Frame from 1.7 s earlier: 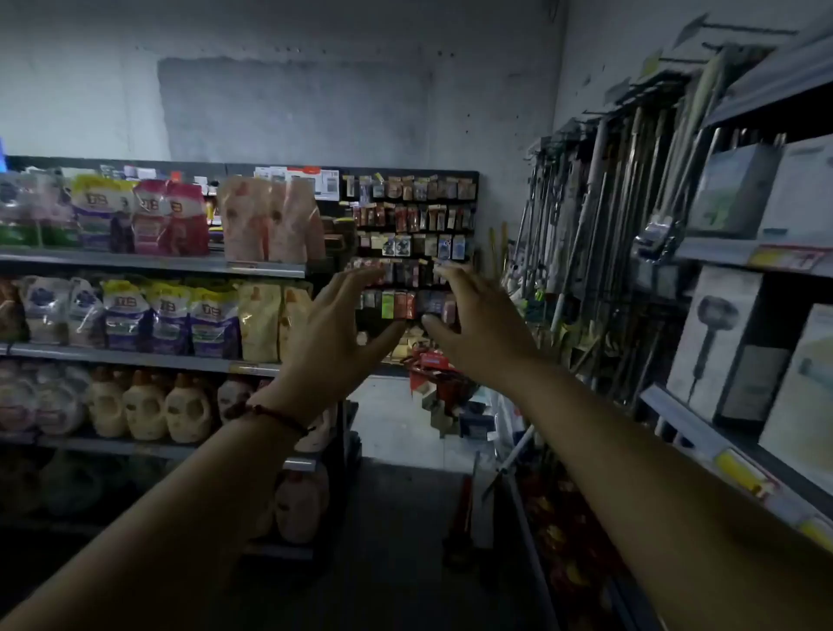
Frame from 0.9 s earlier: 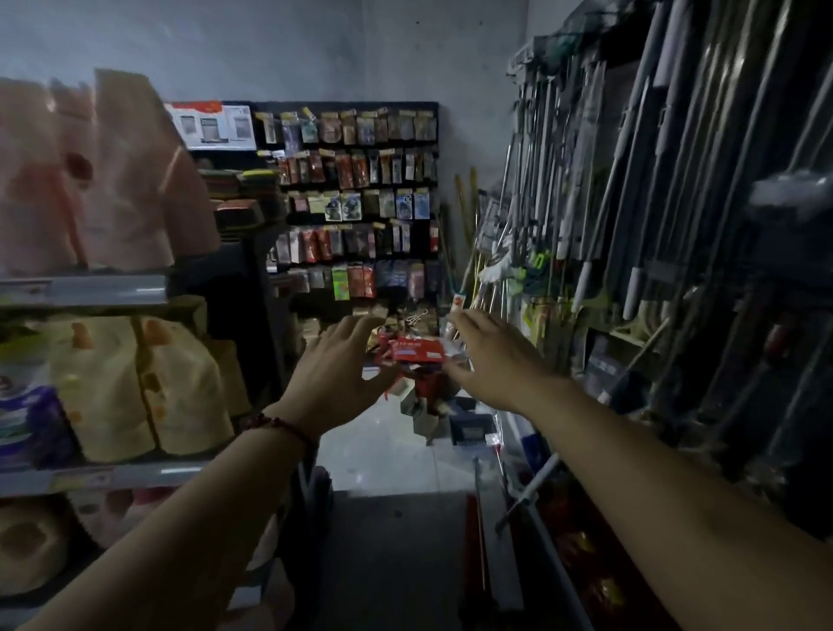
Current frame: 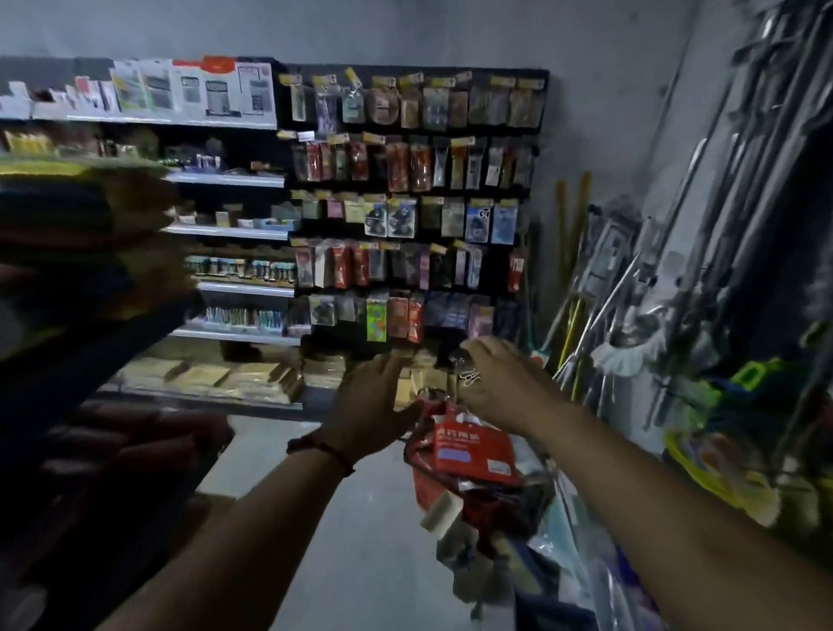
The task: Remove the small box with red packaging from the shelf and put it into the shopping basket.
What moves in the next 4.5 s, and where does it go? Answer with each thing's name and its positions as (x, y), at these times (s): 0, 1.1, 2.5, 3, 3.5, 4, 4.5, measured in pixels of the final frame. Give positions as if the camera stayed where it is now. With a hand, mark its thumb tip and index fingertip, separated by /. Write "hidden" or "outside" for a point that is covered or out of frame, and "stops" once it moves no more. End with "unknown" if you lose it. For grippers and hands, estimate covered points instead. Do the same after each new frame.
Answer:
left hand: (425, 406)/(412, 361) (212, 274)/(193, 265) (51, 275)/(33, 271) (11, 282)/outside outside outside outside
right hand: (456, 387)/(462, 339) (229, 267)/(223, 252) (65, 268)/(62, 263) (26, 279)/(23, 276) (0, 295)/(4, 292) (2, 352)/(5, 348) (13, 373)/(12, 368)

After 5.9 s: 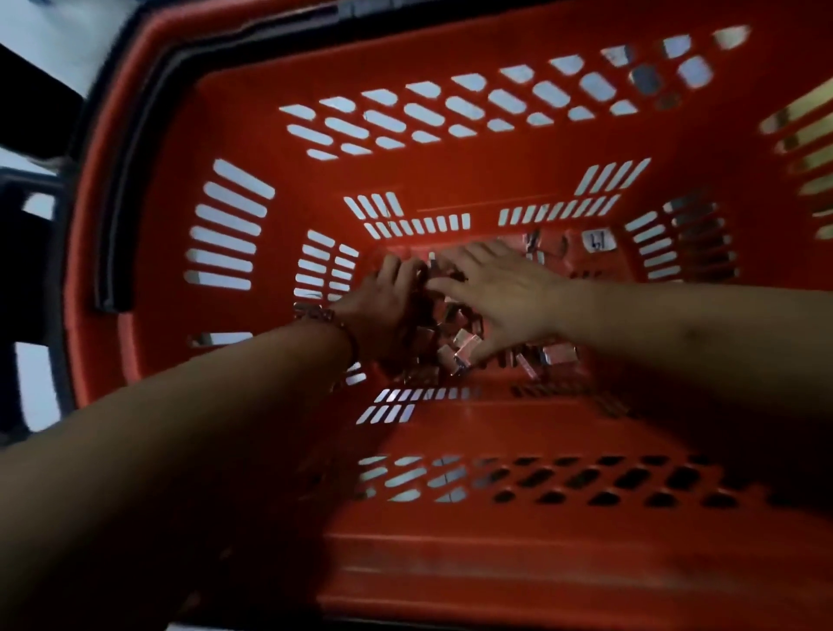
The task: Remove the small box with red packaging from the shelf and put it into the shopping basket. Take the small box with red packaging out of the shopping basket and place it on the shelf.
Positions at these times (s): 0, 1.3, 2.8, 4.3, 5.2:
bunch of small red boxes: (419, 312) (432, 328) (415, 299) (451, 250) hidden
bunch of small red boxes: (466, 325) (468, 321) (464, 318) (708, 154) hidden
left hand: (429, 328)/(413, 268) (442, 369)/(434, 297) (414, 333)/(418, 263) (494, 295)/(447, 176) unknown
right hand: (466, 363)/(428, 277) (494, 357)/(459, 322) (496, 353)/(452, 312) (625, 244)/(669, 133) unknown

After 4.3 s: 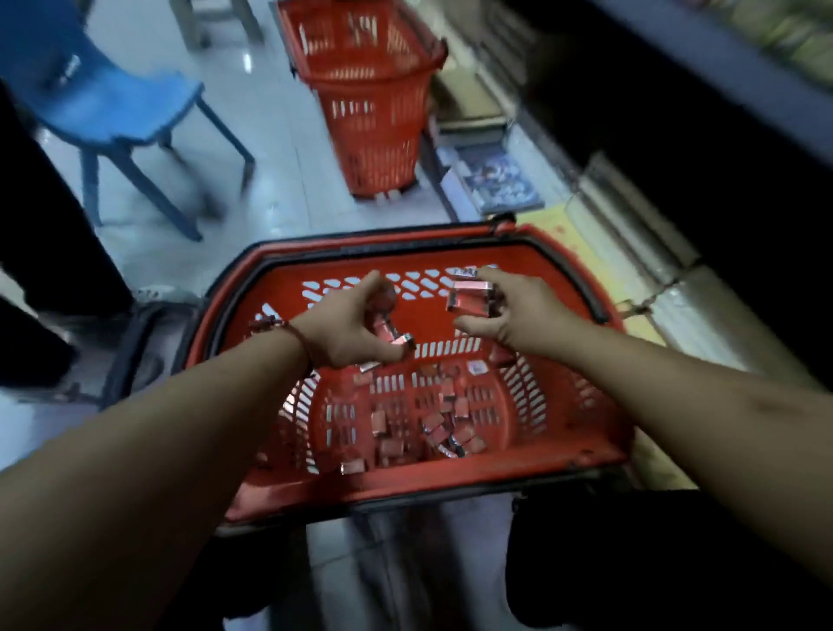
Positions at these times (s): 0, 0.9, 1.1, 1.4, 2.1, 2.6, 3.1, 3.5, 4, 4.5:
bunch of small red boxes: (474, 299) hidden hidden hidden outside hidden hidden hidden hidden hidden

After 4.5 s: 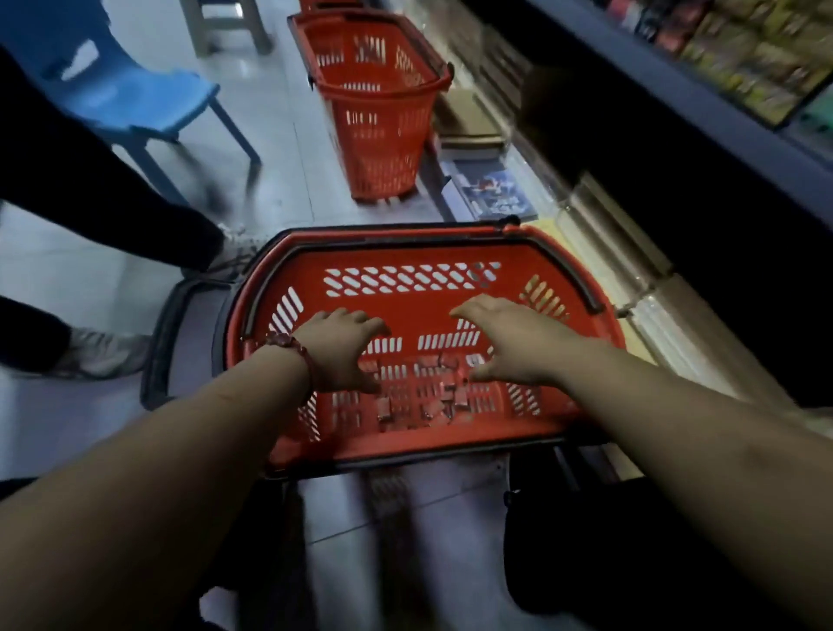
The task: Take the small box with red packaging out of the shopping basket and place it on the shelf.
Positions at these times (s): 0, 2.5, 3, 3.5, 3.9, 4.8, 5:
bunch of small red boxes: (397, 410) (397, 410) (389, 399) (387, 378) (381, 370) (381, 382) (379, 382)
bunch of small red boxes: (449, 401) hidden hidden (425, 391) (432, 377) (431, 388) (428, 385)

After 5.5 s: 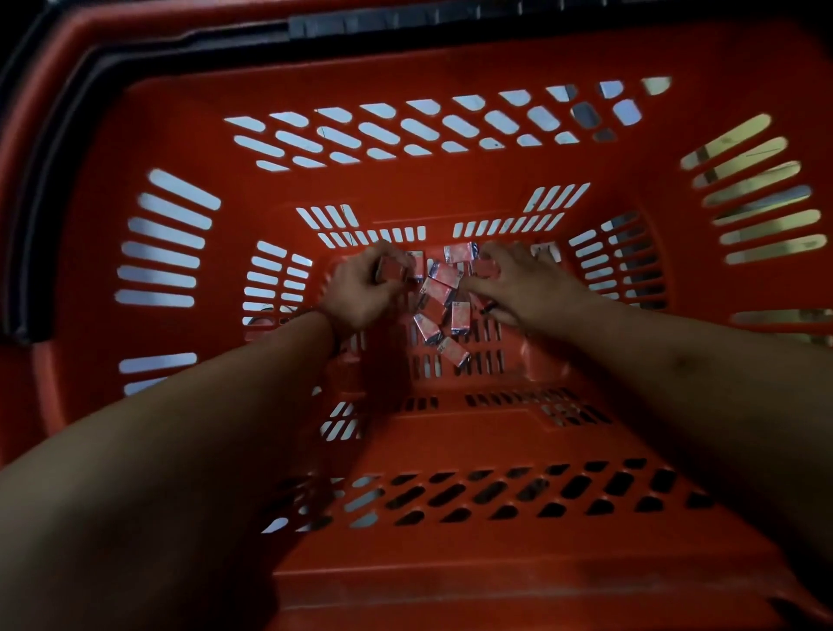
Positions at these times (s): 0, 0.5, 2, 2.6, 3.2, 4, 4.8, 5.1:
bunch of small red boxes: (393, 271) (384, 297) (388, 295) (408, 286) (410, 275) (422, 278) stops
bunch of small red boxes: (483, 271) (477, 290) (489, 289) (490, 284) (470, 269) (478, 279) (485, 286) (484, 273)
left hand: (398, 279)/(409, 267) (385, 302)/(400, 285) (410, 258)/(405, 284) (438, 273)/(405, 277) (421, 273)/(406, 269) (434, 281)/(434, 266) (434, 290)/(424, 285) (434, 294)/(439, 277)
right hand: (490, 312)/(457, 273) (486, 307)/(456, 268) (461, 244)/(457, 277) (466, 252)/(480, 266) (470, 283)/(467, 247) (488, 293)/(471, 254) (489, 291)/(470, 279) (487, 272)/(452, 260)

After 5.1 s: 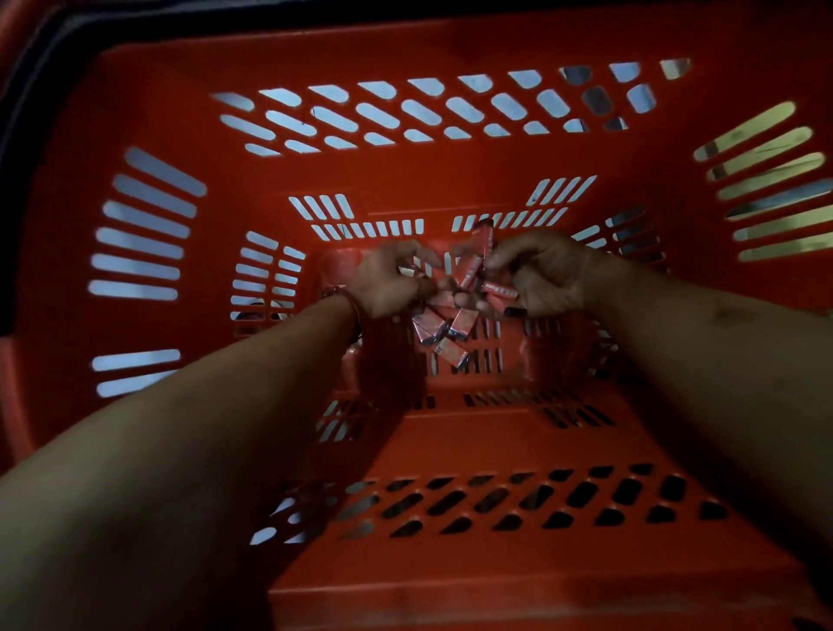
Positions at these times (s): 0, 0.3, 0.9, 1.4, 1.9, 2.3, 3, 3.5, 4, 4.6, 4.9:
bunch of small red boxes: (419, 273) (408, 268) (420, 313) (420, 303) (433, 298) (447, 292) (447, 289) (448, 288) (446, 273) (582, 268) hidden
bunch of small red boxes: (482, 271) (493, 280) (472, 306) (464, 314) (450, 343) (446, 338) (508, 345) (502, 350) (503, 296) (770, 277) hidden
left hand: (429, 291)/(434, 274) (414, 287)/(423, 282) (423, 355)/(434, 310) (426, 314)/(415, 283) (439, 313)/(449, 272) (450, 300)/(448, 272) (448, 299)/(439, 269) (451, 297)/(439, 268) (441, 288)/(429, 260) (575, 306)/(540, 234) unknown
right hand: (484, 270)/(448, 256) (466, 237)/(482, 268) (466, 327)/(457, 309) (467, 332)/(448, 312) (448, 355)/(433, 321) (437, 362)/(440, 330) (503, 346)/(516, 340) (491, 343)/(503, 345) (498, 310)/(509, 305) (725, 332)/(744, 295) unknown

